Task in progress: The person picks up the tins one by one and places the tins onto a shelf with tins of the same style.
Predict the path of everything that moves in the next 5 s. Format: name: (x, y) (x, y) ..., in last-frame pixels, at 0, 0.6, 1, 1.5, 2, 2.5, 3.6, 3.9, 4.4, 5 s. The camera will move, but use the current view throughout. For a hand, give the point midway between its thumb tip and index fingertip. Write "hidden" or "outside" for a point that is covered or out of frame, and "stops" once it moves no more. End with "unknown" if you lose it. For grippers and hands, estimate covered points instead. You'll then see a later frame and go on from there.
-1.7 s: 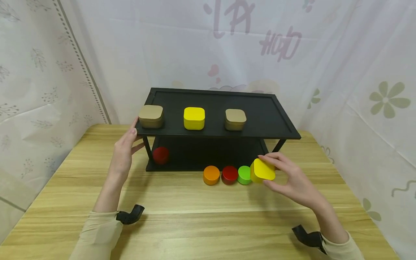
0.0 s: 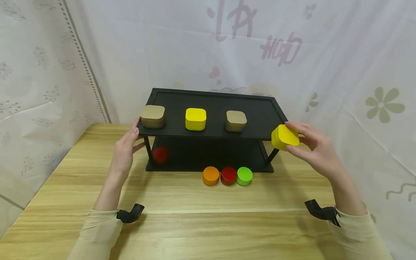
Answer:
yellow square tin: (285, 137) (282, 127) (278, 125) stops
right hand: (283, 138) (280, 125) (275, 122) (274, 121) (273, 120) (273, 119) (278, 117) (282, 118) (287, 122) (273, 136)

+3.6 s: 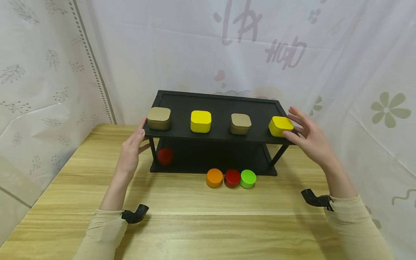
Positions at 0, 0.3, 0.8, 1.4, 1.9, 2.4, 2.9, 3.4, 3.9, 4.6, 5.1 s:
right hand: (283, 120) (287, 121) (292, 125) (278, 139) (256, 151) (230, 161) (214, 167) (208, 171) (207, 175) stops

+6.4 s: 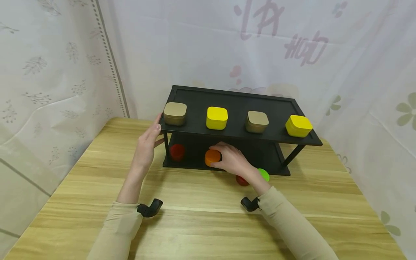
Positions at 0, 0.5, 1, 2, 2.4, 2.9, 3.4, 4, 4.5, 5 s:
right hand: (204, 158) (203, 156) (203, 155) (213, 153) (224, 157) (235, 163) (239, 167) (238, 174) (238, 176) (237, 171)

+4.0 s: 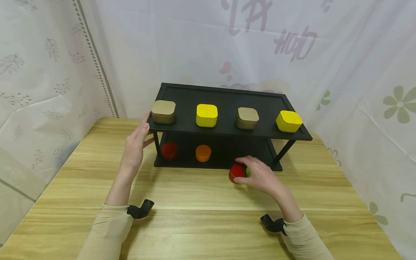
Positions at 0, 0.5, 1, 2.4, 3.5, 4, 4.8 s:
red round tin: (237, 173) (237, 173) (238, 169) (238, 154) stops
right hand: (230, 171) (230, 174) (229, 168) (229, 154) (231, 152) (237, 156) (245, 165)

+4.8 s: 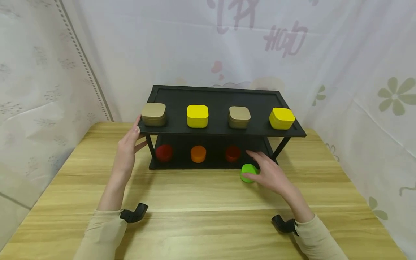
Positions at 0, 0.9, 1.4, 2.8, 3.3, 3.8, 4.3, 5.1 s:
green round tin: (248, 173) (249, 172) (249, 172) (263, 157) (263, 155) stops
right hand: (240, 164) (240, 172) (241, 173) (257, 155) (257, 153) (256, 152) (258, 153) (268, 157)

